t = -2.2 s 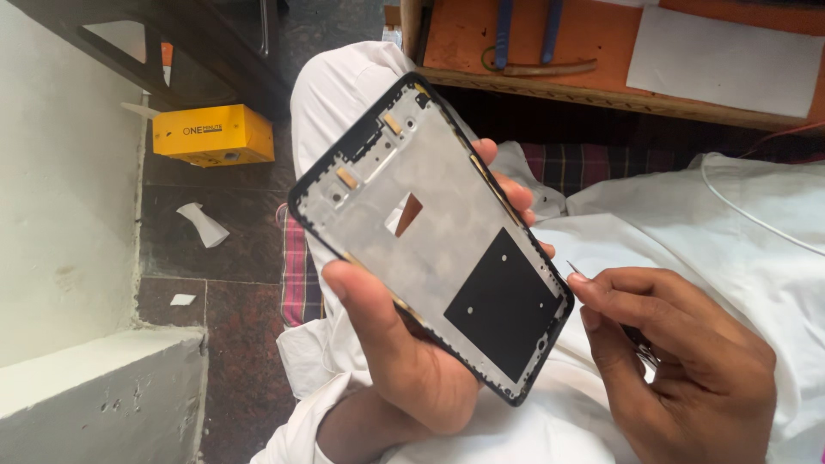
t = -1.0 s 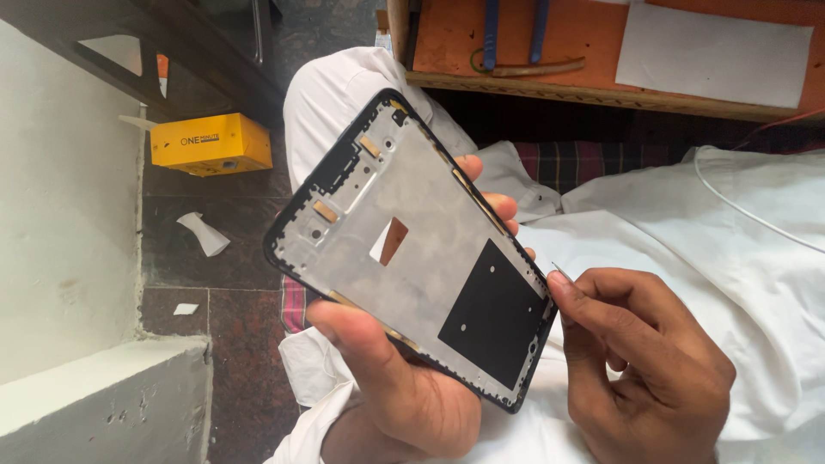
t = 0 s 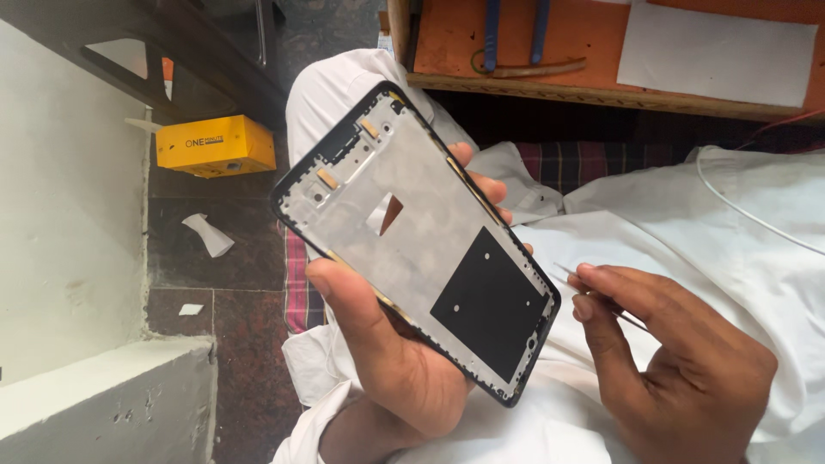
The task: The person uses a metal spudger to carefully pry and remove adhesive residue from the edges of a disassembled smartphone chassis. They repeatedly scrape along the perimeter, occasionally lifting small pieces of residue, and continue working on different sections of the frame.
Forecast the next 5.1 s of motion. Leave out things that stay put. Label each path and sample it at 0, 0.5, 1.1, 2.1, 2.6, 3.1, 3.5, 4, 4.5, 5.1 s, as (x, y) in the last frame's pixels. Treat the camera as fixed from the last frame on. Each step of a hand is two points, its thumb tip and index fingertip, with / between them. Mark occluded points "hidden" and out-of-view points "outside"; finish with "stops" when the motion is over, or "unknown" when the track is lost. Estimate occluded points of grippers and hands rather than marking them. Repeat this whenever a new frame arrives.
smartphone chassis: (420, 245) (428, 244) (438, 245) (462, 242) (478, 244) (489, 246) (496, 248) stops
metal tweezers: (616, 309) (606, 303) (575, 283) (569, 288) (577, 297) (583, 296) (600, 302) stops
left hand: (306, 276)/(417, 161) (315, 275)/(448, 171) (328, 263)/(460, 169) (362, 181)/(493, 182) (387, 170)/(520, 184) (399, 169)/(531, 181) (415, 171)/(543, 192) (424, 169)/(544, 191) (425, 167)/(544, 191) (422, 167)/(538, 185)
right hand: (581, 295)/(590, 267) (580, 293)/(586, 270) (592, 288)/(581, 271) (581, 298)/(574, 278) (580, 303)/(582, 284) (582, 300)/(583, 281) (585, 313)/(576, 292) (579, 316)/(575, 292) (582, 308)/(578, 285) (575, 313)/(581, 298)

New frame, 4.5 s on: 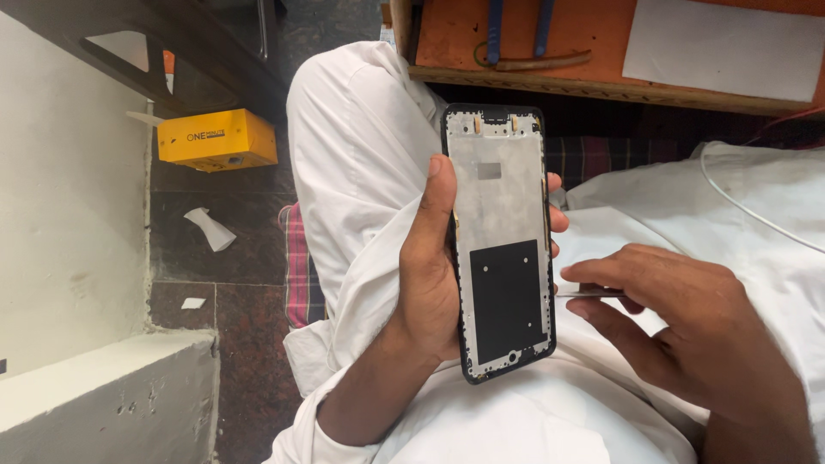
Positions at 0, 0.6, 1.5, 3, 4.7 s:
smartphone chassis: (499, 242) (499, 241) (494, 237) (435, 263) hidden
metal tweezers: (601, 295) (605, 299) (618, 295) (601, 260) hidden
left hand: (425, 162)/(547, 187) (422, 162)/(541, 181) (426, 166)/(532, 174) (436, 208)/(444, 237) unknown
right hand: (584, 306)/(580, 283) (576, 311)/(583, 296) (581, 299)/(579, 283) (588, 276)/(577, 245) (608, 164)/(612, 129)

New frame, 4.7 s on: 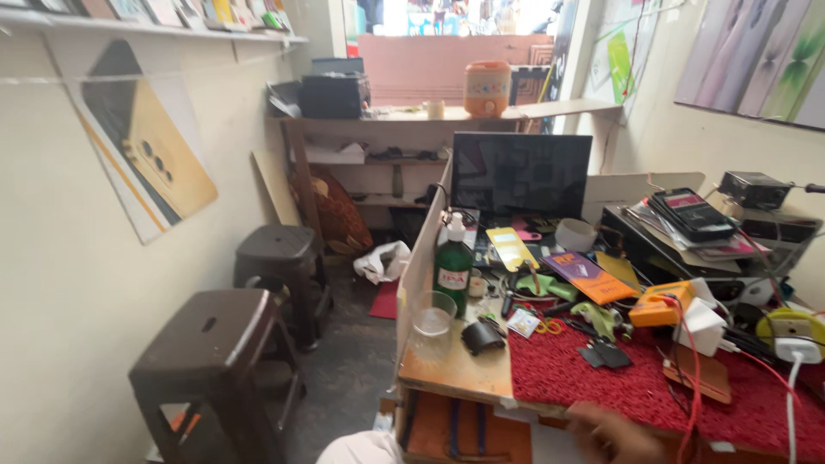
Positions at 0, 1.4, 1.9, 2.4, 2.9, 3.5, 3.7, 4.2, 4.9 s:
metal tweezers: hidden (534, 414) (537, 411) (551, 419) (551, 427) (562, 431) stops
razor blade: hidden (573, 365) (559, 385) (566, 384) (564, 391) (561, 392) (558, 396) (564, 391) (573, 393)
right hand: (563, 370)/(557, 353) (573, 385)/(580, 380) (573, 403)/(568, 392) (574, 401)/(577, 386) (568, 410)/(566, 399) (565, 408)/(568, 402) (565, 412)/(568, 405) (568, 409)/(571, 403) (581, 408)/(585, 406)

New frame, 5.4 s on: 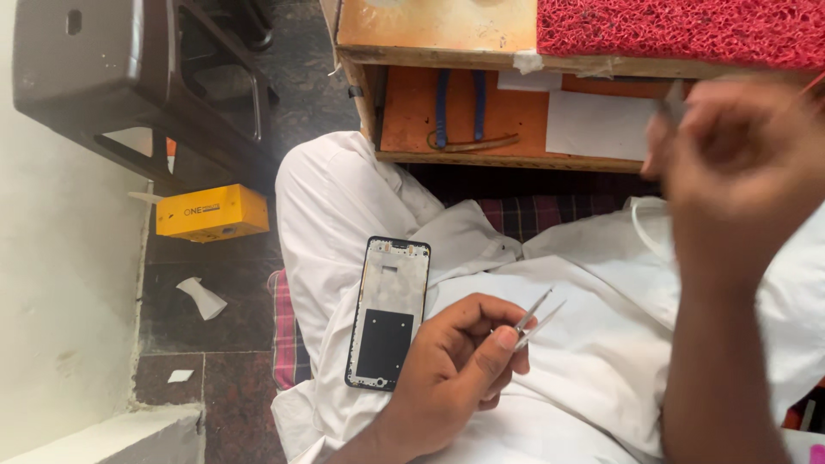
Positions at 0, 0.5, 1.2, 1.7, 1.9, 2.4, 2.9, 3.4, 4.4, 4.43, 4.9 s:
smartphone chassis: (388, 313) (388, 313) (388, 313) (388, 313) (388, 313) (388, 313) (388, 313) (388, 313) (430, 293) (426, 296) (372, 295)
metal tweezers: (522, 333) (495, 295) (502, 306) (492, 303) (487, 302) (484, 305) (441, 268) (481, 256) (507, 224) (504, 232) (551, 364)
razor blade: (673, 103) outside outside outside outside outside outside outside outside outside hidden
left hand: (508, 336)/(527, 331) (483, 306)/(494, 292) (486, 311)/(500, 299) (476, 306)/(490, 293) (474, 306)/(488, 293) (474, 309)/(486, 294) (427, 275)/(424, 248) (385, 279)/(357, 261) (354, 242)/(451, 227) (352, 242)/(448, 227) (297, 270)/(374, 227)
right hand: (661, 107)/(688, 96) (555, 241)/(540, 231) (536, 292)/(533, 284) (531, 287)/(527, 277) (528, 288)/(523, 282) (528, 290)/(526, 287) (455, 317)/(449, 293) (452, 272)/(457, 283) (490, 254)/(482, 224) (496, 259)/(488, 227) (536, 387)/(523, 347)

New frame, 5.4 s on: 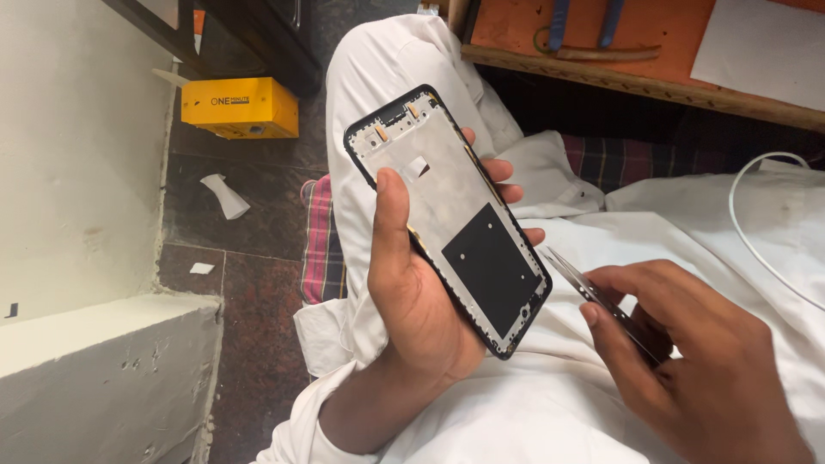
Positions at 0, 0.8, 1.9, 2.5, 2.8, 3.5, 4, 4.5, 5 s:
metal tweezers: (607, 307) (593, 298) (576, 286) (569, 284) (570, 281) (586, 290) (586, 292) (585, 292) (579, 288)
left hand: (374, 185)/(469, 140) (360, 190)/(465, 146) (366, 219)/(476, 168) (366, 223)/(479, 174) (364, 215)/(477, 170) (363, 208)/(476, 164) (360, 218)/(479, 169) (354, 233)/(479, 173) (352, 243)/(470, 180)
right hand: (592, 320)/(598, 286) (579, 304)/(575, 278) (572, 312)/(557, 263) (565, 313)/(548, 261) (569, 315)/(559, 262) (583, 316)/(582, 280) (585, 315)/(580, 279) (578, 310)/(575, 273) (568, 308)/(570, 268)

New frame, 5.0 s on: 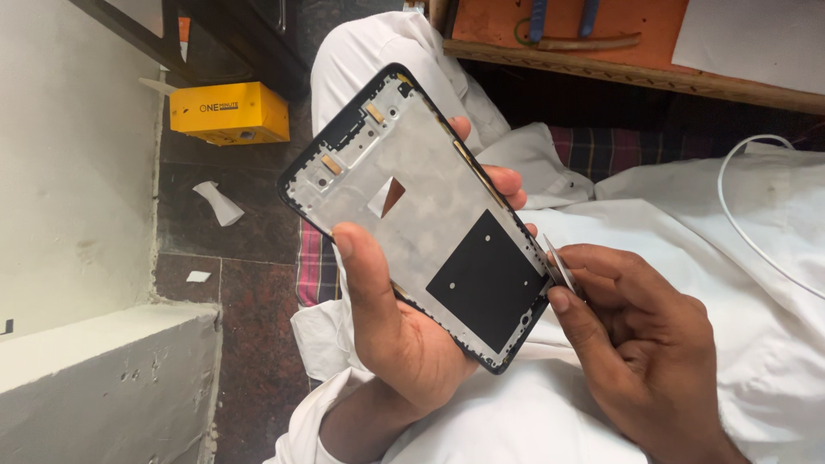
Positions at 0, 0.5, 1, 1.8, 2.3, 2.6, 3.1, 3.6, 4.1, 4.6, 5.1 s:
smartphone chassis: (420, 219) (469, 247) (464, 243) (453, 240) (448, 240) (457, 243) (479, 250) (484, 245) stops
metal tweezers: (567, 277) (584, 266) (626, 312) (604, 310) (596, 311) (598, 308) (603, 297) (624, 310) (628, 288) (621, 296) (606, 299)
left hand: (331, 239)/(450, 172) (371, 219)/(525, 143) (356, 248)/(485, 158) (354, 254)/(477, 161) (356, 254)/(481, 163) (361, 247)/(488, 157) (377, 241)/(508, 157) (388, 231)/(502, 159) (408, 231)/(506, 165) (413, 231)/(509, 166) (413, 244)/(512, 170)
right hand: (557, 297)/(557, 257) (581, 291)/(584, 248) (613, 319)/(614, 284) (588, 311)/(591, 279) (580, 311)/(583, 278) (580, 310)/(583, 277) (598, 308)/(604, 276) (596, 301)/(607, 269) (599, 275)/(602, 239) (593, 287)/(598, 261) (584, 294)/(587, 273)

